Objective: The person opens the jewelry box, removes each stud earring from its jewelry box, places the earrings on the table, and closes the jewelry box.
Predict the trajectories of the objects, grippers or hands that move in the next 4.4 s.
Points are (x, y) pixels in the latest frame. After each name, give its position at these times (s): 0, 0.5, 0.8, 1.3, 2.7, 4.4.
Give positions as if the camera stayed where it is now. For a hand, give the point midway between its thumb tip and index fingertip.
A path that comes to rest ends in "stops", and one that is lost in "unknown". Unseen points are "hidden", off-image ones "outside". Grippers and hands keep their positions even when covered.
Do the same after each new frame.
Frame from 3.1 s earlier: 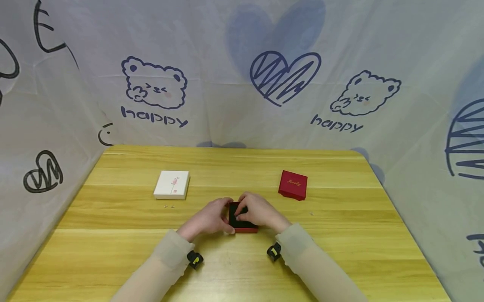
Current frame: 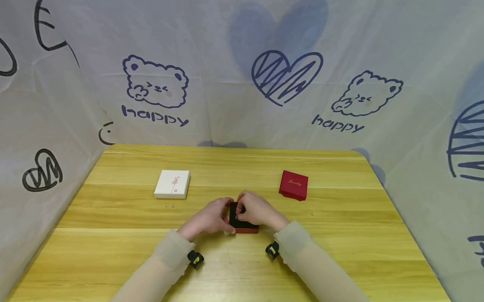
small stud earring: hidden hidden hidden hidden (239, 216) (277, 211)
right hand: (236, 214) (236, 213) (236, 214) (237, 214) (239, 214) (275, 205)

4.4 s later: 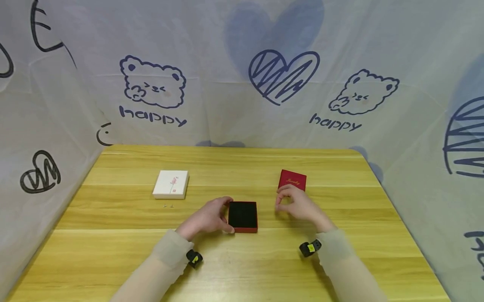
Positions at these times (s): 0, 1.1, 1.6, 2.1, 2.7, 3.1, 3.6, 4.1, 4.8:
red jewelry box lid with gold lettering: (293, 181) (293, 181) (293, 181) (293, 181) (292, 184) (292, 183) (291, 184) (284, 186) (263, 191)
small stud earring: (276, 210) (315, 213) (316, 213) hidden hidden hidden hidden hidden hidden
right hand: (274, 203) (312, 209) (312, 210) (306, 192) (293, 183) (293, 182) (292, 182) (286, 184) (266, 190)

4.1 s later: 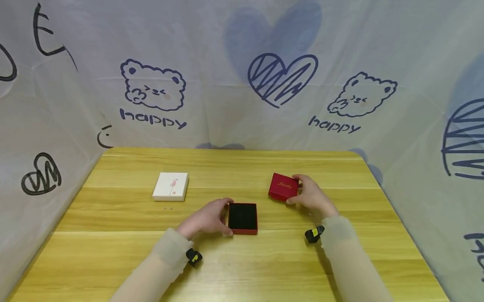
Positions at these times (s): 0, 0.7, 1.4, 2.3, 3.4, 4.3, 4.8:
red jewelry box lid with gold lettering: (284, 188) (262, 193) (247, 204) (243, 214) stops
left hand: (233, 213) (232, 212) (232, 202) (231, 210) (231, 211) stops
right hand: (286, 186) (266, 192) (252, 201) (247, 209) (246, 210) stops

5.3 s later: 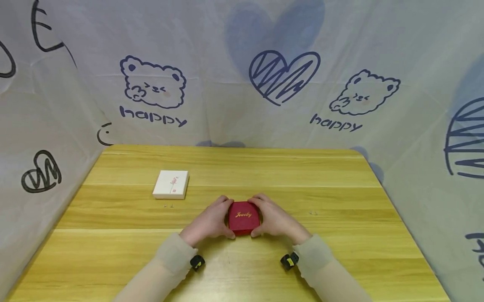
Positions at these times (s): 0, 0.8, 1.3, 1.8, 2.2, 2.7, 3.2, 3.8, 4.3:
red jewelry box lid with gold lettering: (243, 217) (243, 217) (246, 215) (266, 202) (278, 195) (288, 191) (295, 191) (302, 191) (303, 190)
left hand: (234, 214) (231, 212) (234, 210) (253, 201) (265, 197) (274, 197) (283, 201) (286, 205) (280, 201)
right hand: (247, 213) (251, 209) (253, 209) (271, 197) (283, 190) (293, 186) (300, 186) (307, 185) (308, 185)

